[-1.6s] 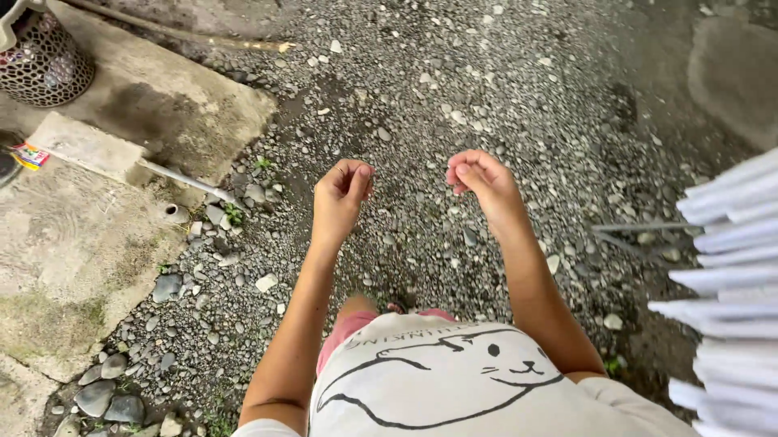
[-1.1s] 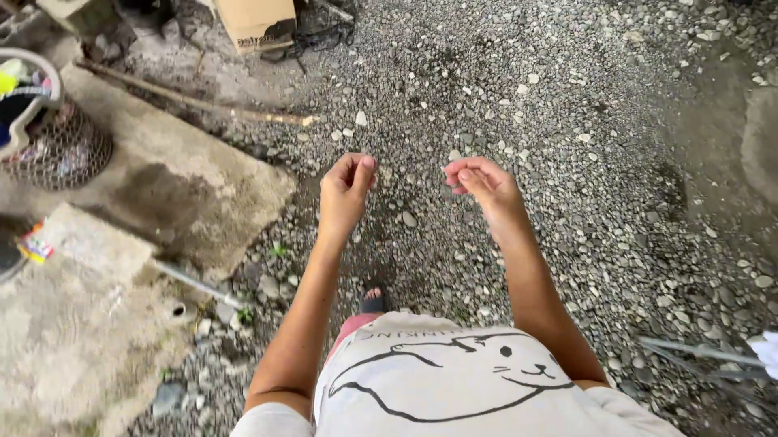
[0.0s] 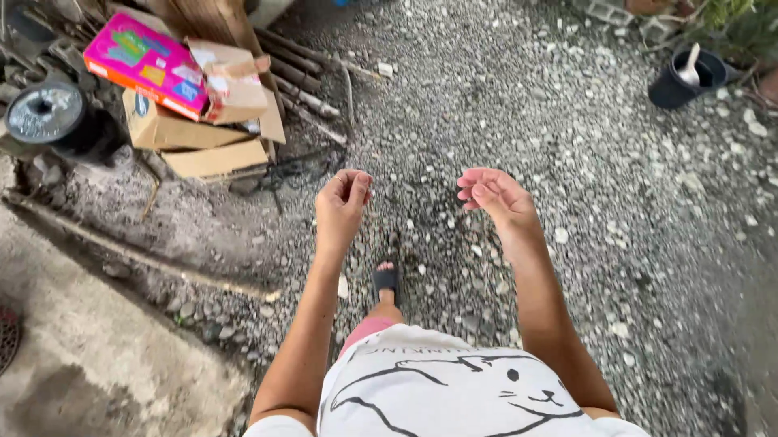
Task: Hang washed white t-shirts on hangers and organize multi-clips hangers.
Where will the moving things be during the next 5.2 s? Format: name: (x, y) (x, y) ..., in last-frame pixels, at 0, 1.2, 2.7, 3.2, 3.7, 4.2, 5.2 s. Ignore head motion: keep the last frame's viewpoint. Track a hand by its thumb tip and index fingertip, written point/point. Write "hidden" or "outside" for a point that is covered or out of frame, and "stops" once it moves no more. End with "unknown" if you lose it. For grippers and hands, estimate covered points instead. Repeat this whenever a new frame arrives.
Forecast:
left hand: (364, 173)/(370, 179) outside outside outside outside outside outside
right hand: (477, 186)/(468, 173) outside outside outside outside outside outside

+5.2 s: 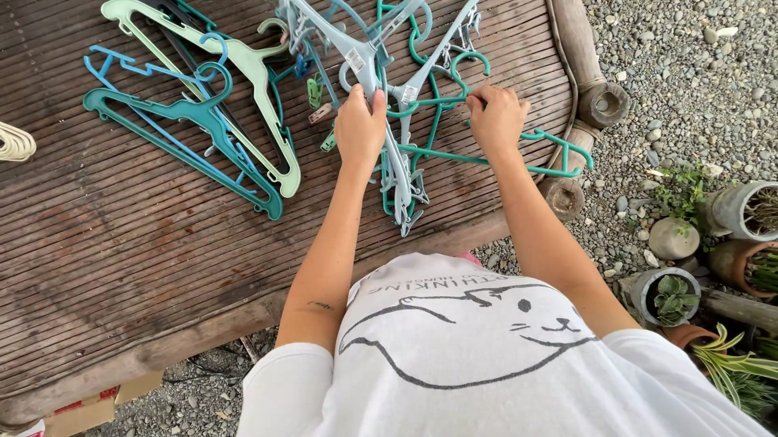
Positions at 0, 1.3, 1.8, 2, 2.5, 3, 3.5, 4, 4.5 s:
pale blue multi-clip hanger: (360, 61) (377, 81) (379, 95) (375, 95) (354, 101) (308, 85) (309, 100) (317, 101) (309, 118)
green plastic hanger: (486, 126) (427, 264) stops
steel blue notched plastic hanger: (382, 30) (402, 80) (408, 95) (410, 102) (408, 110) (404, 107) (384, 109) (399, 116) (399, 122)
left hand: (380, 91)/(367, 98) (388, 120)/(372, 119) (385, 136)/(371, 139) (378, 135)/(366, 136) (364, 143)/(353, 144) (307, 126)/(331, 126) (302, 138)/(330, 144) (313, 142)/(333, 151) (302, 148)/(328, 162)
right hand: (470, 97)/(472, 98) (421, 76)/(435, 78) (440, 67)/(457, 75) (457, 65)/(468, 77) (465, 74)/(465, 87) (467, 89)/(462, 92) (406, 57)/(420, 34) (427, 49)/(428, 55) (425, 58)/(427, 63)

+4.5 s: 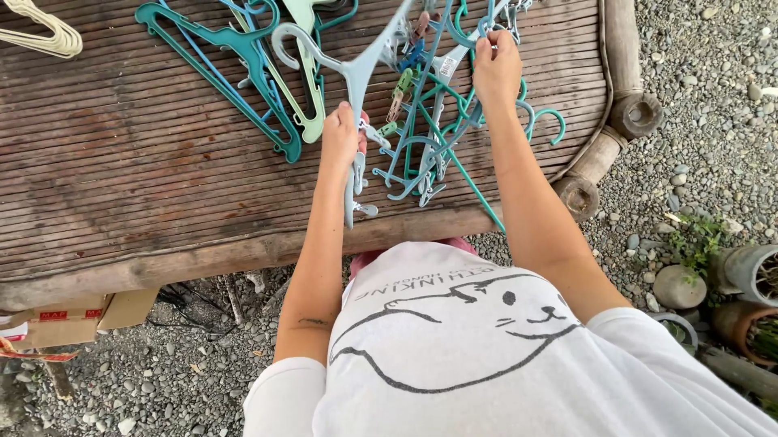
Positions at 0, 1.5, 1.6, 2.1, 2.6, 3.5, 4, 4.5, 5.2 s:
pale blue multi-clip hanger: (357, 73) (343, 71) (342, 74) (348, 78) (335, 80) (324, 70) (283, 89) (246, 314) outside
steel blue notched plastic hanger: (442, 97) (447, 78) (445, 76) (446, 74) (462, 93) (443, 101) (452, 110) (452, 110) hidden
left hand: (344, 102)/(366, 121) (421, 25)/(417, 24) (415, 22)/(416, 23) (425, 35)/(419, 9) (397, 42)/(389, 29) (327, 90)/(300, 52) (296, 106)/(249, 82) (261, 308)/(219, 334) outside
right hand: (481, 37)/(482, 43) (464, 30)/(461, 39) (462, 29)/(458, 38) (461, 28)/(458, 37) (477, 49)/(479, 57) (451, 44)/(454, 27) (434, 7)/outside (278, 288)/(236, 277) outside

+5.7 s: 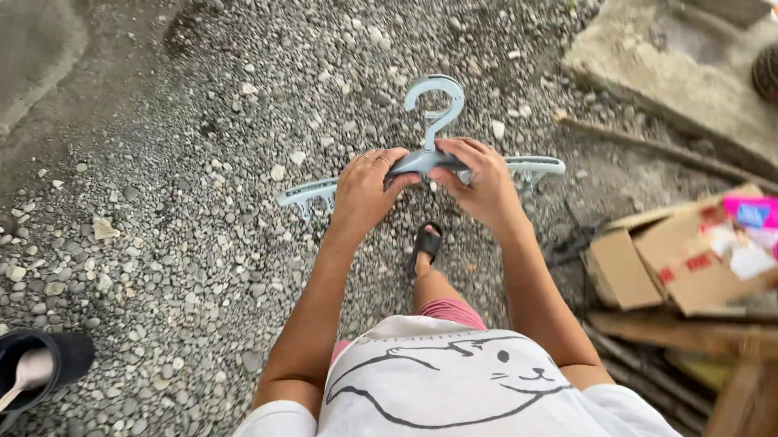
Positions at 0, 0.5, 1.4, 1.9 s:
pale blue multi-clip hanger: (425, 161) outside outside outside
left hand: (416, 178)/(401, 150) outside outside outside
right hand: (432, 175)/(437, 143) outside outside outside

